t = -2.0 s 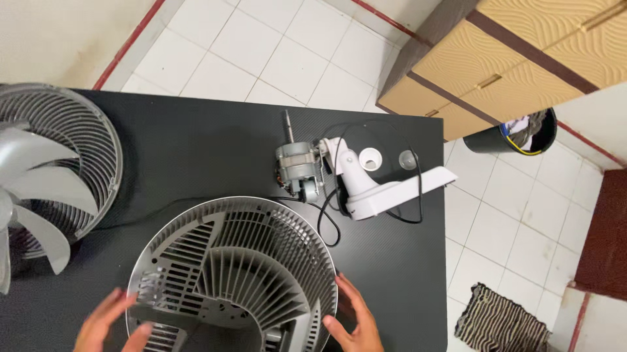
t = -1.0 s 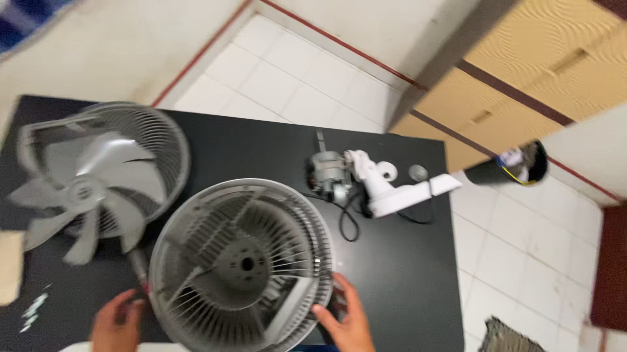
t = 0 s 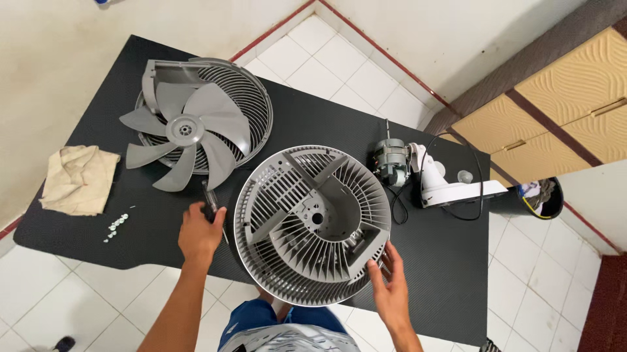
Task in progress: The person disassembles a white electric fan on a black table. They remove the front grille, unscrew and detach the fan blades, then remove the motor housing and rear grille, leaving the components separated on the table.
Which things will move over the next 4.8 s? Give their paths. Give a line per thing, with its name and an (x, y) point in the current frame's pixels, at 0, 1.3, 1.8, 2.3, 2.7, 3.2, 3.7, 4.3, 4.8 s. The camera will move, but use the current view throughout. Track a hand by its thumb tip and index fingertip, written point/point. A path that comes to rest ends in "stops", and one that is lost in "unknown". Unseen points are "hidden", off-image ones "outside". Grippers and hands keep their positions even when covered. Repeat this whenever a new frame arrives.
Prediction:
dark-handled screwdriver: (213, 205) (214, 208) (251, 273) (265, 285) (272, 290) (271, 287) (271, 285) hidden hidden
left hand: (222, 211)/(201, 206) (214, 225)/(214, 205) (245, 290)/(252, 267) (258, 301)/(265, 282) (256, 309)/(271, 292) (267, 302)/(256, 292) (245, 305)/(259, 303) (263, 306)/(261, 288) (259, 305)/(264, 289)
right hand: (371, 263)/(387, 242) (318, 296)/(369, 278) (290, 307)/(295, 297) (257, 297)/(270, 274) (263, 296)/(272, 285) (261, 301)/(266, 282) (275, 311)/(277, 297) (261, 303)/(271, 287) (257, 303)/(271, 292)

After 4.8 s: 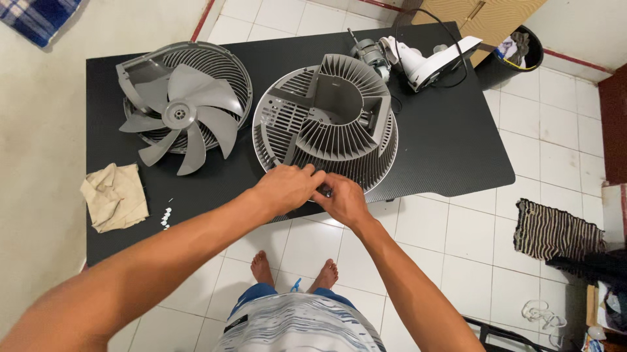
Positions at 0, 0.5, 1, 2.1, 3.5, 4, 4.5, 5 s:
left hand: (313, 194)/(311, 180) (304, 192)/(308, 180) (317, 192)/(306, 184) (321, 191)/(299, 186) (317, 186)/(307, 175) (314, 188)/(311, 174) (308, 189)/(307, 178) (323, 181)/(305, 170)

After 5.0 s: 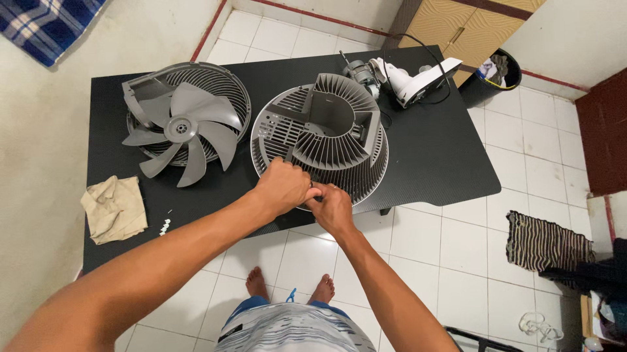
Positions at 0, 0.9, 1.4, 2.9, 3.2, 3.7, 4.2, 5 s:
left hand: (316, 194)/(299, 185) (306, 198)/(305, 184) (318, 192)/(305, 181) (304, 200)/(308, 188) (313, 196)/(299, 183) stops

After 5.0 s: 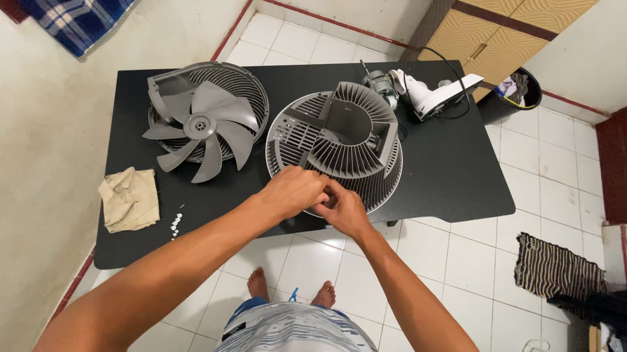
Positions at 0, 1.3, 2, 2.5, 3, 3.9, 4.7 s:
left hand: (326, 199)/(322, 185) (314, 199)/(328, 191) (318, 200)/(325, 191) (323, 188)/(326, 179) (322, 192)/(328, 186) (322, 196)/(320, 183) (339, 193)/(324, 182)
right hand: (315, 205)/(319, 184) (319, 201)/(320, 194) (318, 203)/(321, 194) (328, 204)/(327, 186) (331, 199)/(330, 187) (325, 198)/(326, 185) (324, 203)/(327, 199)

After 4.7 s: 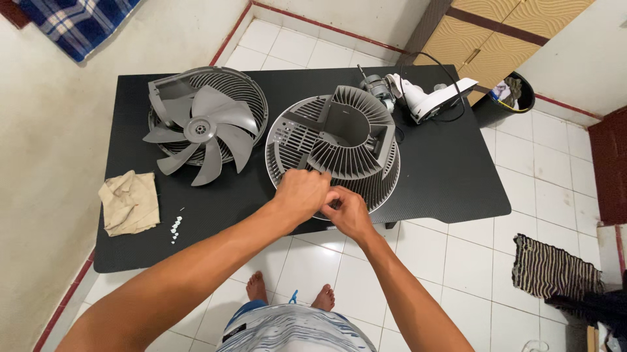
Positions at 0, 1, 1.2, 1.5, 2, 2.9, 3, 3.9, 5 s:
left hand: (335, 197)/(320, 186) (328, 197)/(314, 192) (320, 201)/(319, 190) (324, 200)/(313, 190) (321, 200)/(314, 188) (325, 203)/(314, 188) (320, 204)/(318, 192) (319, 196)/(318, 186) (396, 177)/(397, 165)
right hand: (320, 206)/(323, 202) (317, 205)/(321, 194) (314, 205)/(318, 195) (315, 207)/(319, 197) (317, 205)/(319, 190) (316, 207)/(316, 194) (315, 205)/(317, 194) (323, 209)/(325, 189) (387, 206)/(385, 199)

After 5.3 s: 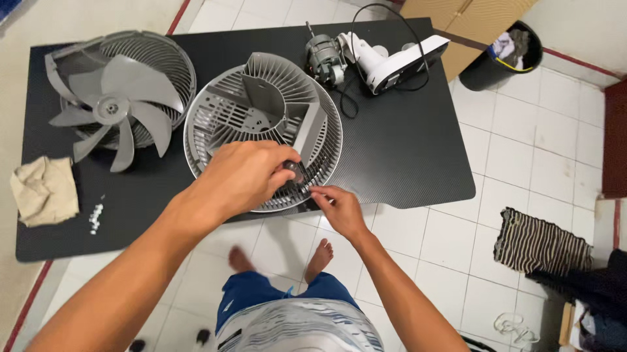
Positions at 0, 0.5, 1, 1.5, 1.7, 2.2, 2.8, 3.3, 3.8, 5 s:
left hand: (291, 174)/(295, 158) (298, 181)/(294, 173) (304, 188)/(301, 181) (305, 190)/(305, 184) (308, 193)/(310, 179) (306, 196)/(306, 191) (308, 203)/(308, 198) (304, 206)/(305, 199) (298, 204)/(302, 188) (312, 198)/(303, 184)
right hand: (314, 196)/(311, 189) (311, 195)/(310, 187) (320, 183)/(315, 175) (321, 188)/(313, 176) (315, 191)/(307, 180) (316, 193)/(305, 180) (314, 200)/(308, 188) (310, 203)/(302, 179) (305, 204)/(307, 195) (310, 201)/(306, 189)

